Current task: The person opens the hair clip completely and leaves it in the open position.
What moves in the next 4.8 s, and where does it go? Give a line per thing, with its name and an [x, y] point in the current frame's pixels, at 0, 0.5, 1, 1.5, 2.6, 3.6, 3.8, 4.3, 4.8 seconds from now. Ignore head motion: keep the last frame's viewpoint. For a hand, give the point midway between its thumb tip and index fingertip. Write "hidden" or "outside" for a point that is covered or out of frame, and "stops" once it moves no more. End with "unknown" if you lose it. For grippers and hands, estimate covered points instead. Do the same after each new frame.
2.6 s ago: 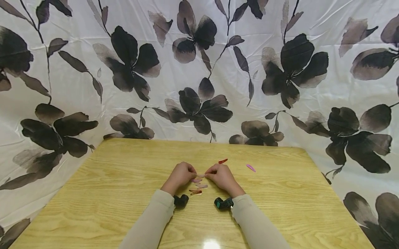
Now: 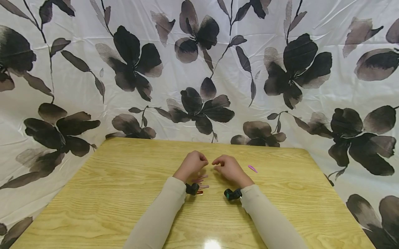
left hand: [202, 162] [206, 160] [207, 159] [210, 160] [214, 162] [212, 159] [212, 158] stops
right hand: [207, 165] [212, 160] [217, 157] [219, 157] [221, 160] [220, 160] [219, 160] stops

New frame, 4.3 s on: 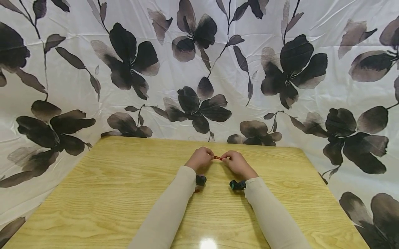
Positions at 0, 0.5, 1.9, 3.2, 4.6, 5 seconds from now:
red hair clip: [218, 158] [215, 158] [205, 162] [201, 169] stops
left hand: [208, 157] [206, 158] [196, 162] [192, 170] stops
right hand: [215, 159] [213, 160] [204, 163] [199, 170] stops

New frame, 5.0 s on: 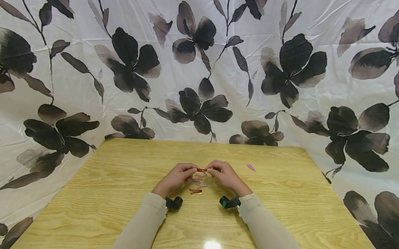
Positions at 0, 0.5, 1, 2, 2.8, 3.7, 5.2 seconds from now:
red hair clip: [202, 169] [201, 171] [203, 174] [208, 179] [209, 185] [210, 188] [211, 189]
left hand: [193, 169] [193, 169] [194, 172] [198, 178] [199, 185] stops
right hand: [200, 169] [200, 170] [201, 172] [206, 176] [207, 183] [208, 186] [209, 186]

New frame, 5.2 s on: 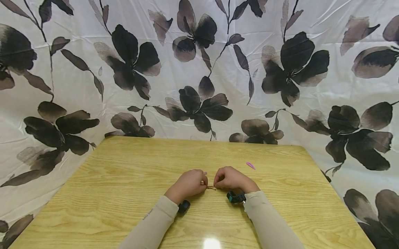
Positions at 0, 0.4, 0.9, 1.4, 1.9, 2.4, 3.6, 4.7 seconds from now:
left hand: [200, 185] [200, 186] [202, 184] [210, 177] [223, 171] [231, 167] [235, 162] [241, 162]
right hand: [209, 184] [209, 185] [209, 183] [214, 177] [222, 171] [230, 166] [240, 162] [246, 167]

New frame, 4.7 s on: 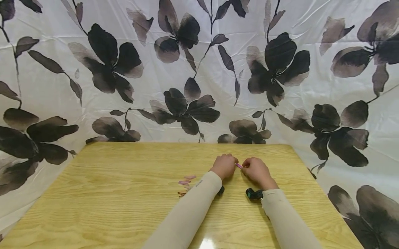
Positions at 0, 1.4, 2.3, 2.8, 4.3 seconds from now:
bright pink hair clip: [239, 166] [239, 168] [239, 163] [237, 161] [220, 159]
left hand: [230, 163] [229, 167] [228, 162] [228, 159] [211, 160]
right hand: [235, 168] [234, 168] [235, 165] [234, 161] [218, 159]

